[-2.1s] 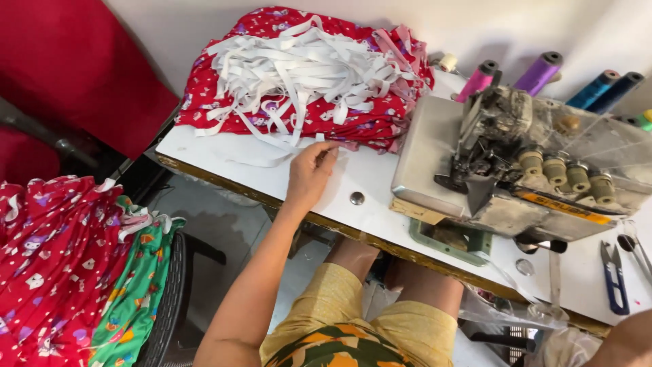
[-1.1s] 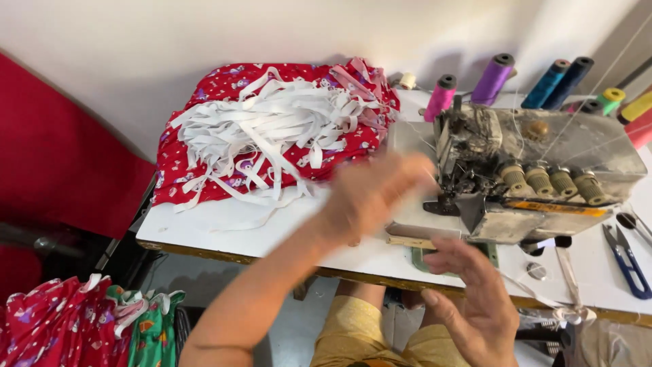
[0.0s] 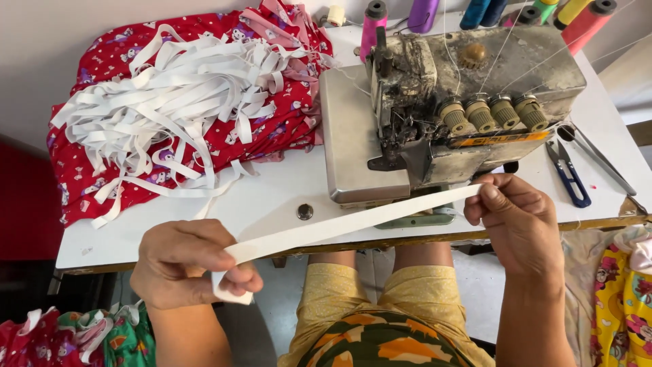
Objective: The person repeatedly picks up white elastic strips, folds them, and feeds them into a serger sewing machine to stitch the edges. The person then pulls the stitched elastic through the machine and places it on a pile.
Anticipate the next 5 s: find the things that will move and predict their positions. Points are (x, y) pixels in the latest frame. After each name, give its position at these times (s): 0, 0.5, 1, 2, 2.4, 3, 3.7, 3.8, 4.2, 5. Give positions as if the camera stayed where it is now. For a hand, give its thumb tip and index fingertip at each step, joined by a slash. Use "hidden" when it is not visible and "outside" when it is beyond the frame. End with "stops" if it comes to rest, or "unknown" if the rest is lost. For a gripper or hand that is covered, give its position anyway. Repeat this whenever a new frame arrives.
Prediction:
white elastic strip: (341, 224) (323, 216) (331, 225) (399, 209) (398, 204) (406, 181) (385, 167) (387, 166) (357, 201) (361, 205)
left hand: (229, 297)/(229, 260) (203, 272)/(209, 252) (297, 196)/(296, 176) (401, 210)/(404, 208) (398, 208)/(397, 206) (398, 192)/(407, 178) (378, 166)/(384, 156) (378, 163)/(382, 153) (379, 150)/(383, 139) (378, 152)/(381, 149)
right hand: (486, 188)/(483, 188) (468, 193)/(465, 190) (432, 202)/(438, 198) (414, 211)/(411, 202) (411, 209)/(409, 199) (412, 181)/(413, 179) (399, 164)/(399, 162) (399, 162)/(397, 160) (403, 159)/(401, 157) (413, 195)/(410, 191)

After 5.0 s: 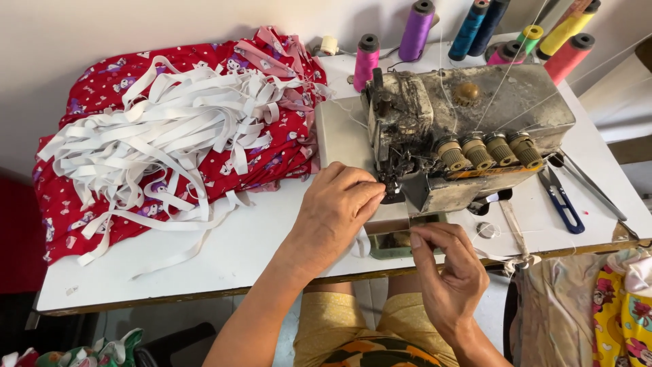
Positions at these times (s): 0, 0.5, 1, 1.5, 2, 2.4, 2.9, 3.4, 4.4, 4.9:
white elastic strip: (362, 243) (354, 227) (347, 211) (344, 171) stops
white elastic strip: hidden hidden hidden hidden hidden hidden hidden hidden (303, 189) (341, 263)
tangled bunch of white elastic strips: hidden hidden (237, 108) (272, 91) (252, 108) (230, 32) (258, 110) (278, 102) stops
left hand: (379, 194)/(382, 191) (377, 198)/(380, 184) (354, 162)/(356, 152) (274, 66)/(277, 70) (220, 23)/(234, 21) outside (162, 106)/(210, 96) (192, 106)/(173, 124) (294, 194)/(289, 200) (344, 286)/(349, 272)
right hand: (416, 238)/(412, 233) (417, 243)/(413, 237) (429, 255)/(427, 249) (436, 282)/(432, 275) (399, 304)/(393, 300) (389, 311)/(385, 307) (398, 307)/(391, 303) (401, 301)/(393, 286) (336, 293)/(347, 234) (384, 266)/(382, 260)

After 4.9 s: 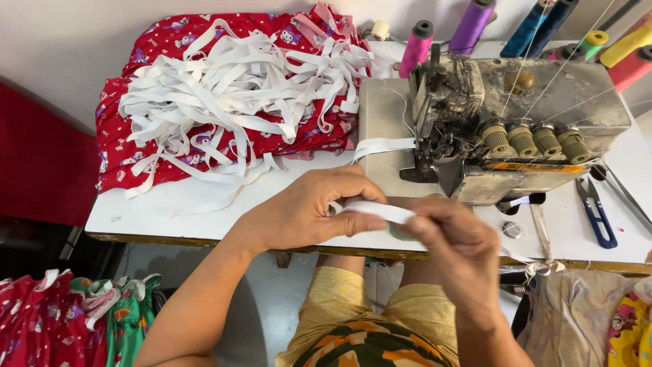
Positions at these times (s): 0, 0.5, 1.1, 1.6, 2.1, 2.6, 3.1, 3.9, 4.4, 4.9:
white elastic strip: (375, 211) (402, 206) (340, 214) (312, 248) (428, 223) (427, 225) (429, 231) (418, 221) (433, 201) (429, 177)
left hand: (378, 226)/(382, 218) (317, 208)/(320, 191) (223, 213)/(184, 152) (156, 241)/(144, 169) (440, 239)/(455, 204) (446, 237)/(451, 216) (451, 234)/(448, 234) (445, 218)/(442, 220) (442, 211)/(454, 191) (423, 177)/(428, 174)
right hand: (413, 222)/(413, 217) (530, 215)/(523, 216) (488, 225)/(484, 225) (472, 231)/(464, 227) (447, 234)/(442, 222) (455, 227)/(453, 217) (457, 226)/(453, 218) (453, 235)/(447, 221) (457, 201)/(454, 191) (440, 178)/(441, 172)

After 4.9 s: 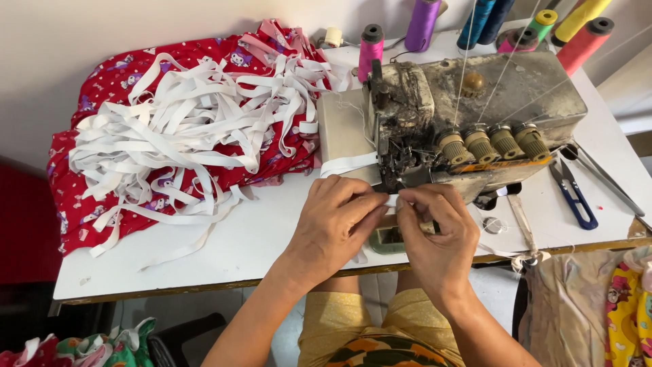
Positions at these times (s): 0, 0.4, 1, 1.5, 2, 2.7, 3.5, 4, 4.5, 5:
white elastic strip: (390, 201) (388, 194) (357, 239) (355, 233) (331, 163) stops
white elastic strip: hidden hidden hidden hidden hidden (377, 237) (291, 267) (236, 299) (379, 264) (387, 260)
left hand: (383, 204)/(386, 200) (374, 189)/(380, 187) (375, 185)/(378, 180) (372, 182)/(371, 173) (238, 182)/(226, 161) (357, 219)/(365, 220) (191, 314)/(167, 302) (12, 353)/outside (384, 276)/(389, 266) (402, 264)/(403, 260)
right hand: (402, 200)/(400, 194) (405, 189)/(403, 185) (424, 213)/(424, 212) (429, 231)/(429, 230) (452, 252)/(457, 246) (419, 315)/(430, 239) (430, 246)/(420, 247) (410, 255)/(398, 243) (409, 257)/(403, 239) (421, 259)/(411, 244)

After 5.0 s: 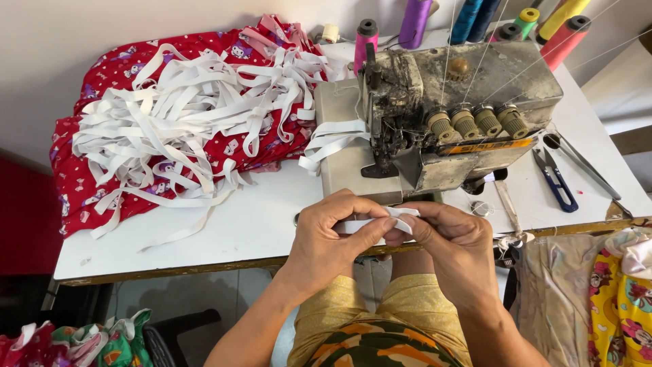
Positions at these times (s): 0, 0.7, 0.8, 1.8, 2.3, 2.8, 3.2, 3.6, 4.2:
white elastic strip: (375, 223) (385, 214) (387, 211) (378, 169) (331, 217) (343, 224) (333, 190) (323, 156) (323, 156)
left hand: (388, 222)/(389, 219) (382, 218)/(382, 204) (384, 219)/(385, 200) (367, 170)/(372, 166) (369, 167)/(372, 159) (370, 166)/(368, 164) (363, 175)/(363, 165) (275, 133)/(269, 116) (96, 128)/(109, 131)
right hand: (406, 222)/(397, 210) (403, 217)/(390, 209) (404, 214)/(392, 206) (400, 170)/(396, 169) (415, 190)/(417, 185) (416, 196)/(416, 193) (419, 202)/(420, 197) (443, 211)/(451, 211) (410, 245)/(410, 228)

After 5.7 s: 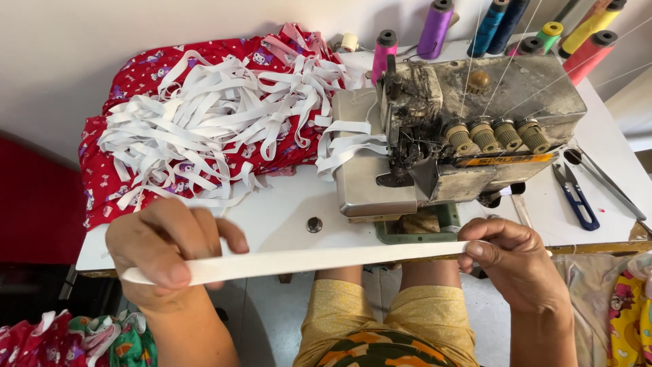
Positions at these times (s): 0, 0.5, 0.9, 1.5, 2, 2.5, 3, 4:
white elastic strip: (306, 260) (392, 222) (391, 219) (410, 212) (406, 192) (397, 180) (399, 176) hidden
left hand: (188, 276)/(186, 275) (380, 233)/(387, 213) (412, 224)/(414, 209) (410, 219)/(418, 202) (404, 205)/(413, 175) (390, 177)/(395, 176) (389, 178)/(391, 177) (388, 167)/(388, 167)
right hand: (471, 249)/(464, 238) (437, 224)/(444, 210) (423, 225)/(421, 204) (426, 216)/(422, 205) (422, 197)/(420, 186) (408, 177)/(410, 175) (411, 177)/(411, 174) (433, 202)/(431, 201)

